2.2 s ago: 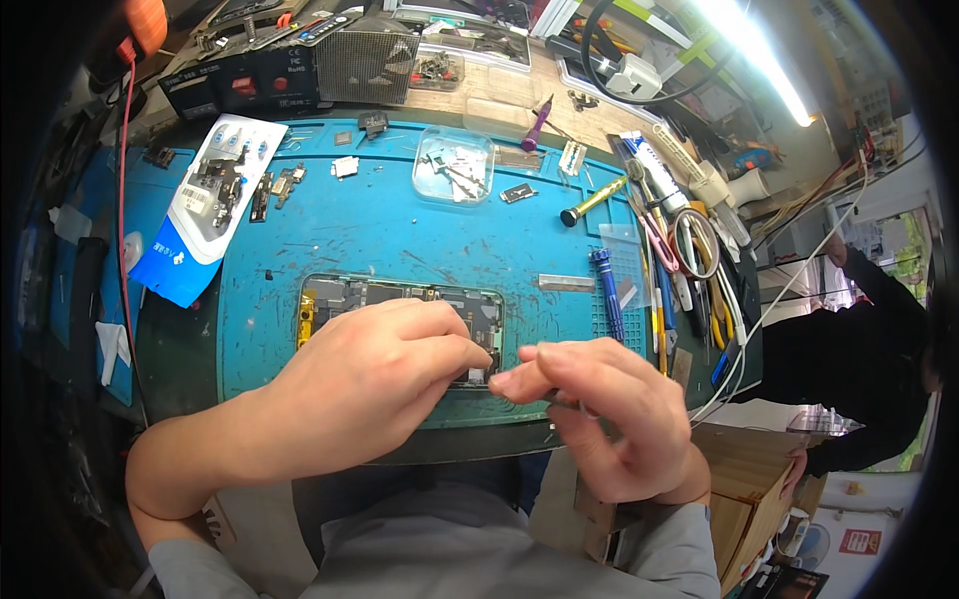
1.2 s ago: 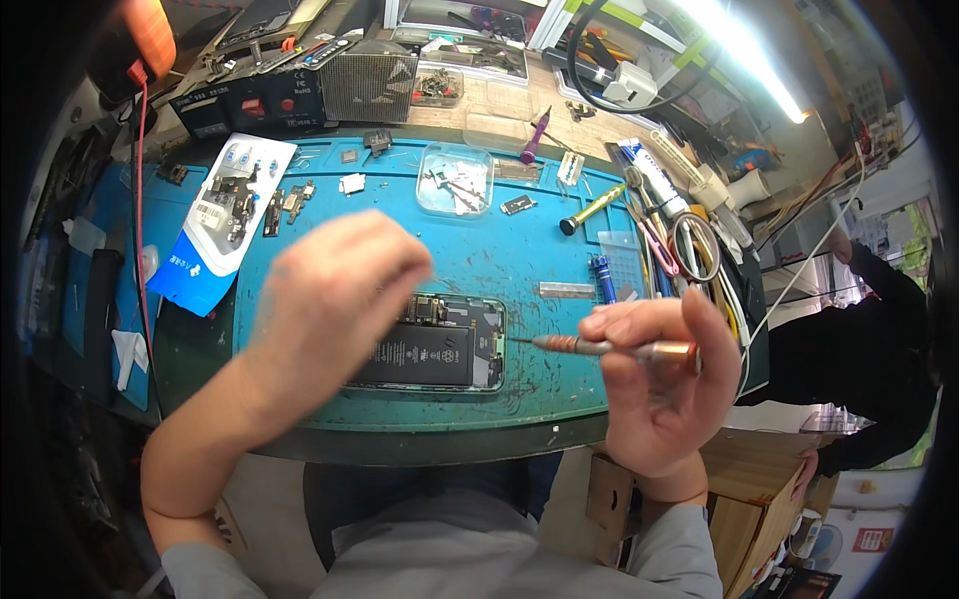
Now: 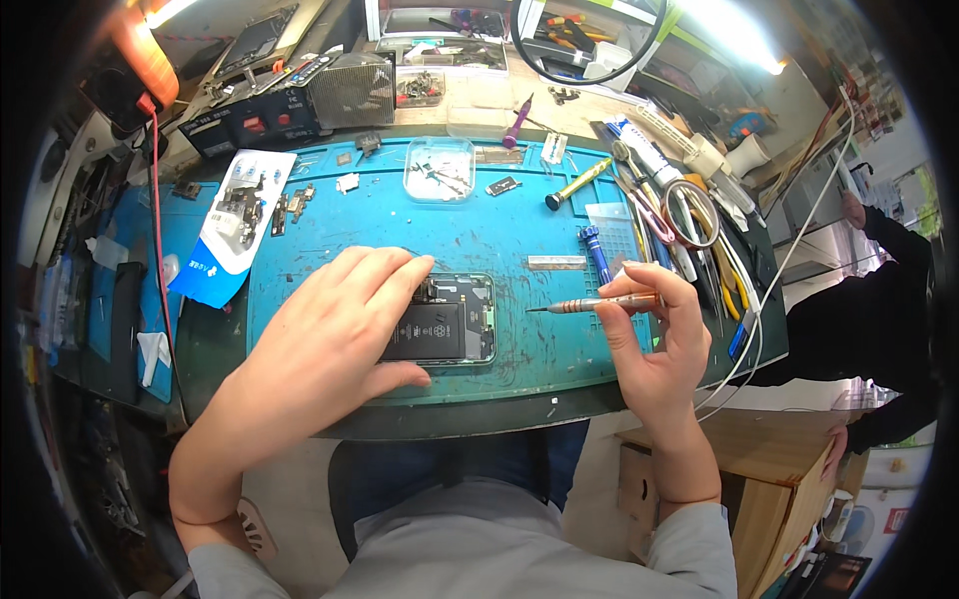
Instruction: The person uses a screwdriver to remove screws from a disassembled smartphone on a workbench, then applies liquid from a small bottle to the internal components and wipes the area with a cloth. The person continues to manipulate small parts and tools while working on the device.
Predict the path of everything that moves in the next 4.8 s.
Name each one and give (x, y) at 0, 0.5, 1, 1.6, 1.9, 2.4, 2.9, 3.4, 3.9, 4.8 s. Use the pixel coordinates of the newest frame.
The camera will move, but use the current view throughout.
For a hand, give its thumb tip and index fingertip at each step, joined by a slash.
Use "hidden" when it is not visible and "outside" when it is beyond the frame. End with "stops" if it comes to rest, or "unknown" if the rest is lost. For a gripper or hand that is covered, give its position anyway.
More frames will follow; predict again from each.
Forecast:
opened smartphone with exposed battery: (408, 319) (389, 330) (426, 332) (430, 347) (429, 348) (453, 344) stops
silver and copper precision screwdriver: (602, 304) (608, 320) (613, 331) (631, 321) (634, 317) (531, 334) (459, 303) (446, 340) (447, 357) (447, 357)
left hand: (411, 375)/(430, 265) (405, 283)/(399, 279) (381, 356)/(371, 298) (338, 394)/(321, 248) (367, 389)/(376, 231) (374, 404)/(327, 272) (392, 394)/(335, 306) (398, 406)/(345, 318) (396, 405)/(351, 333) (396, 406)/(351, 332)
right hand: (596, 306)/(623, 264) (600, 324)/(618, 300) (615, 335)/(636, 328) (644, 336)/(663, 329) (657, 328)/(668, 319) (548, 341)/(534, 316) (462, 314)/(460, 295) (460, 353)/(447, 328) (451, 363)/(442, 344) (451, 361)/(440, 345)

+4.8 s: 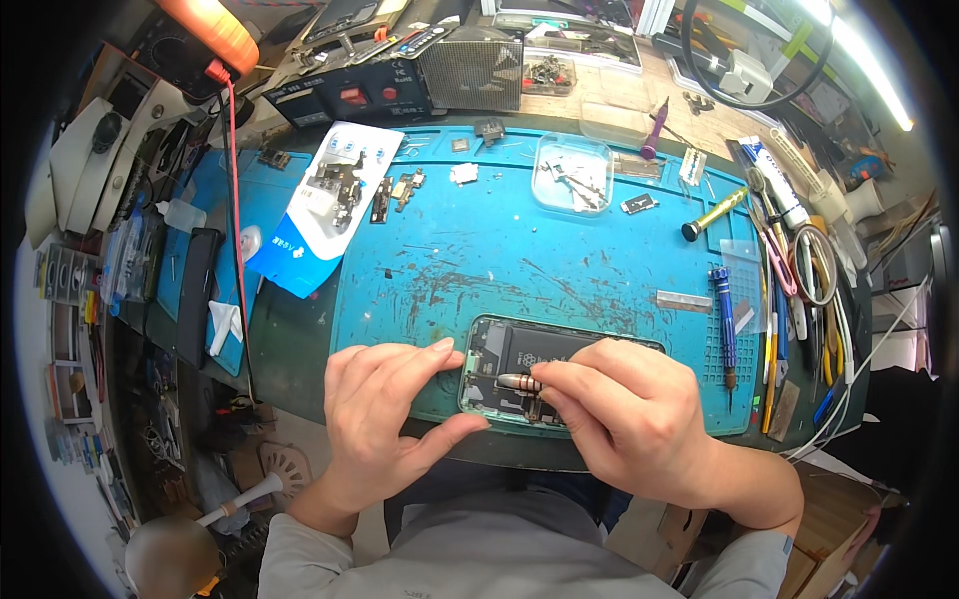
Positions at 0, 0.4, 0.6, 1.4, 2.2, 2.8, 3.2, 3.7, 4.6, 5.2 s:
right hand: (554, 391)/(546, 375) (547, 394)/(546, 368) (541, 402)/(549, 375) (540, 397)/(545, 379) (529, 398)/(544, 374) (523, 400)/(550, 389) (531, 397)/(550, 390) stops

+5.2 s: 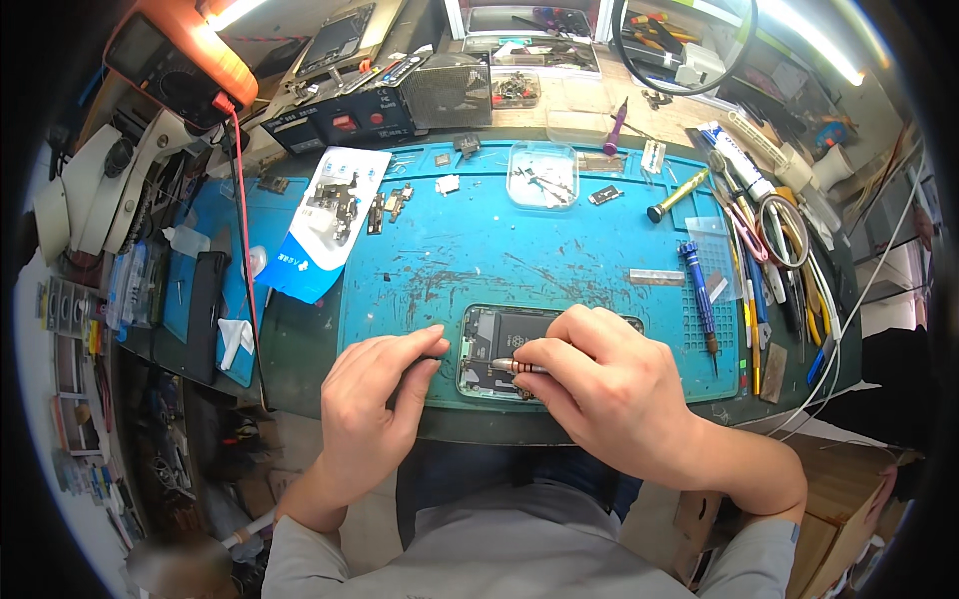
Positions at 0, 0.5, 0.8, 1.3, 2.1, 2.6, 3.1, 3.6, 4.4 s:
silver and copper precision screwdriver: (545, 368) (577, 355) (592, 349) (563, 350) (548, 350) (540, 350) stops
left hand: (432, 362)/(438, 332) (450, 317)/(446, 305) (474, 237)/(480, 222) (433, 311)/(440, 265) (471, 404)/(448, 295) (470, 406)/(440, 292) (473, 414)/(445, 300) (470, 404)/(432, 283) (473, 404)/(436, 286)
right hand: (530, 381)/(533, 363) (561, 368)/(568, 352) (574, 361)/(581, 344) (561, 364)/(555, 342) unknown

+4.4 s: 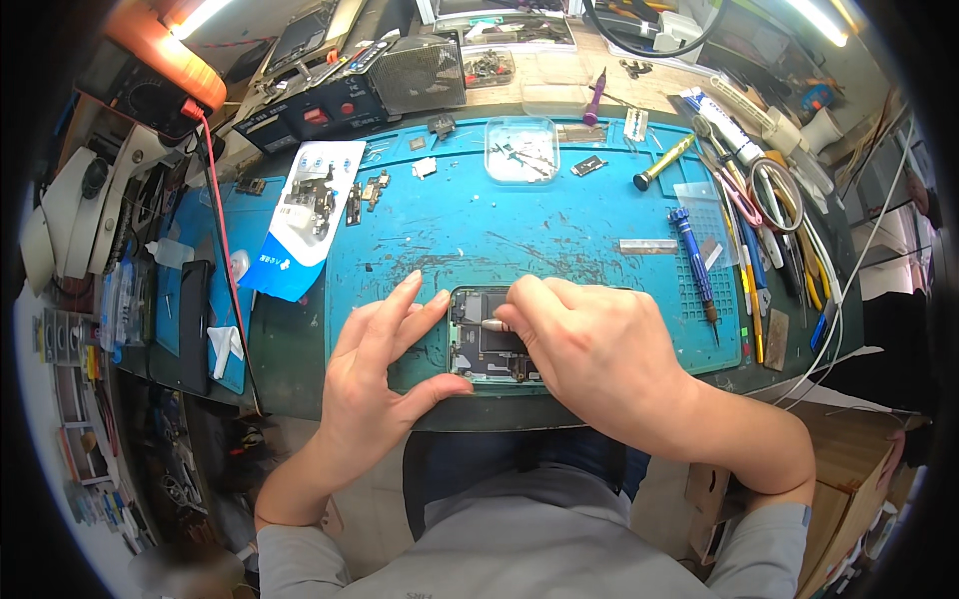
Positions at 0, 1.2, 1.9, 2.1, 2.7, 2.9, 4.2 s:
silver and copper precision screwdriver: (530, 328) (535, 326) (536, 325) (534, 327) (539, 330) (587, 294) (738, 257)
left hand: (467, 391)/(419, 273) (462, 390)/(425, 280) (413, 318)/(426, 291) (412, 318)/(425, 291) (440, 323)/(437, 309) (415, 252)/(415, 241) (466, 399)/(452, 267)
right hand: (505, 336)/(536, 324) (518, 338)/(530, 322) (519, 338)/(530, 325) (515, 340)/(526, 325) (527, 338)/(536, 325) (566, 303)/(580, 292) (733, 260)/(738, 242)

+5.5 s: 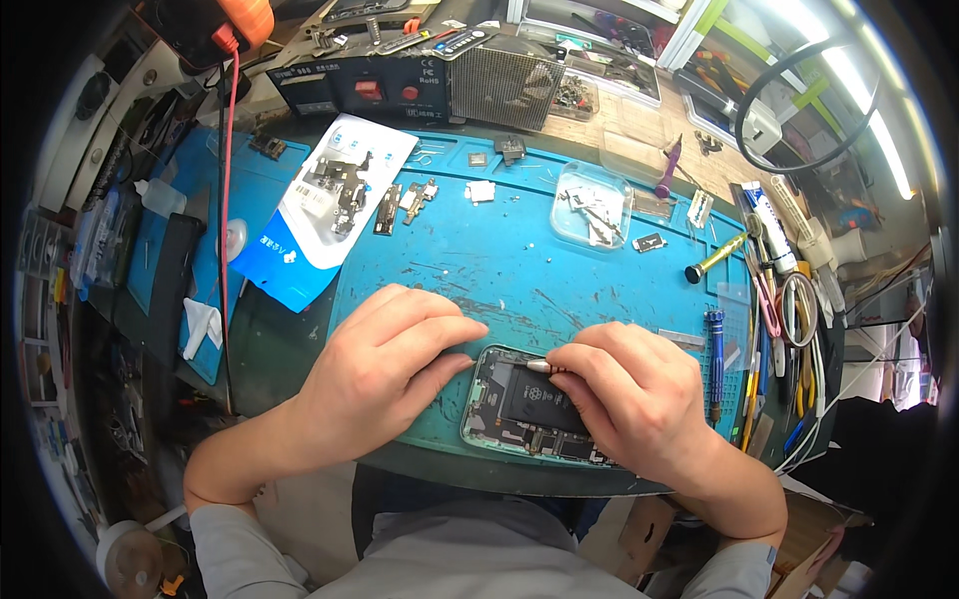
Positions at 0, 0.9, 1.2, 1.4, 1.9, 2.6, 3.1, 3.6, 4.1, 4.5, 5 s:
silver and copper precision screwdriver: (577, 371) (577, 374) (588, 367) (582, 366) (586, 364) (585, 366) (588, 363) (580, 366) (575, 366) (593, 348) (573, 358)
left hand: (455, 364)/(473, 333) (455, 369)/(474, 332) (475, 464)/(513, 321) (471, 462)/(515, 303) (474, 463)/(516, 301) (481, 461)/(515, 299) (480, 463)/(516, 300) (479, 462)/(515, 304) (469, 462)/(514, 316) (422, 366)/(482, 299) (419, 370)/(500, 322)
right hand: (564, 378)/(564, 363) (566, 379)/(566, 363) (574, 371)/(576, 358) (569, 372)/(568, 359) (569, 370)/(570, 354) (571, 373)/(569, 355) (570, 372)/(572, 353) (564, 375)/(566, 358) (567, 374)/(565, 358) (576, 356)/(580, 343) (566, 368)/(563, 352)

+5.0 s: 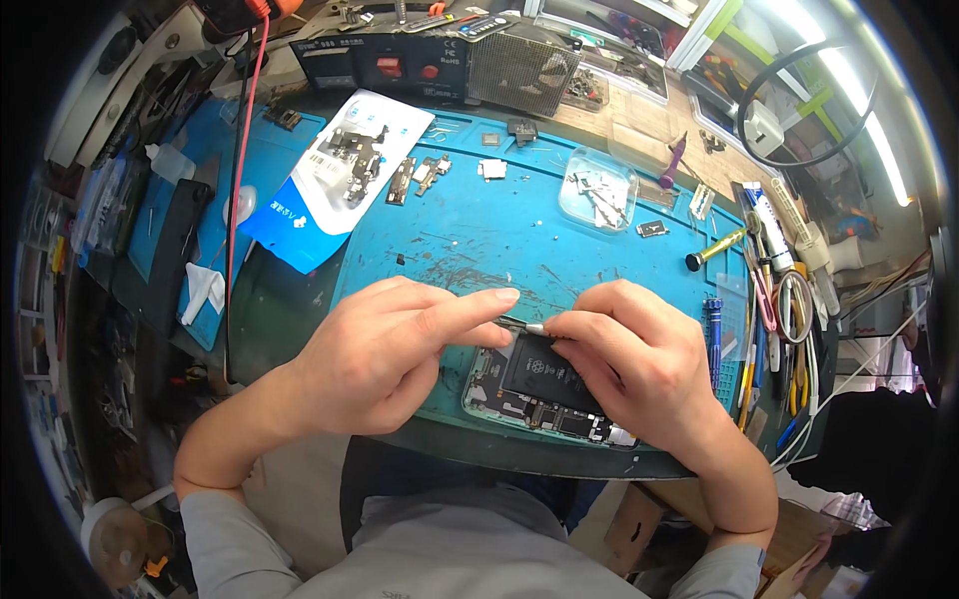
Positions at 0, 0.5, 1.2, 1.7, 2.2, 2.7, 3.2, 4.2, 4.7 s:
opened smartphone with exposed battery: (551, 386) (551, 386) (551, 386) (590, 349) (544, 359) (534, 361) stops
silver and copper precision screwdriver: (575, 335) (585, 333) (747, 339) (743, 341) (740, 343) (736, 346) (736, 346) (735, 342) (733, 351)
left hand: (423, 341)/(509, 291) (428, 365)/(486, 316) (476, 420)/(496, 276) (513, 341)/(484, 160) (486, 405)/(584, 306) (545, 432)/(613, 407) (572, 423)/(631, 406) (576, 417)/(618, 430) (568, 425)/(611, 434)
right hand: (568, 345)/(566, 328) (579, 341)/(574, 325) (724, 342)/(735, 318) (611, 318)/(597, 287) (670, 409)/(663, 381) (748, 344)/(756, 330) (742, 349)/(747, 335) (736, 350)/(743, 339) (772, 344)/(781, 322)

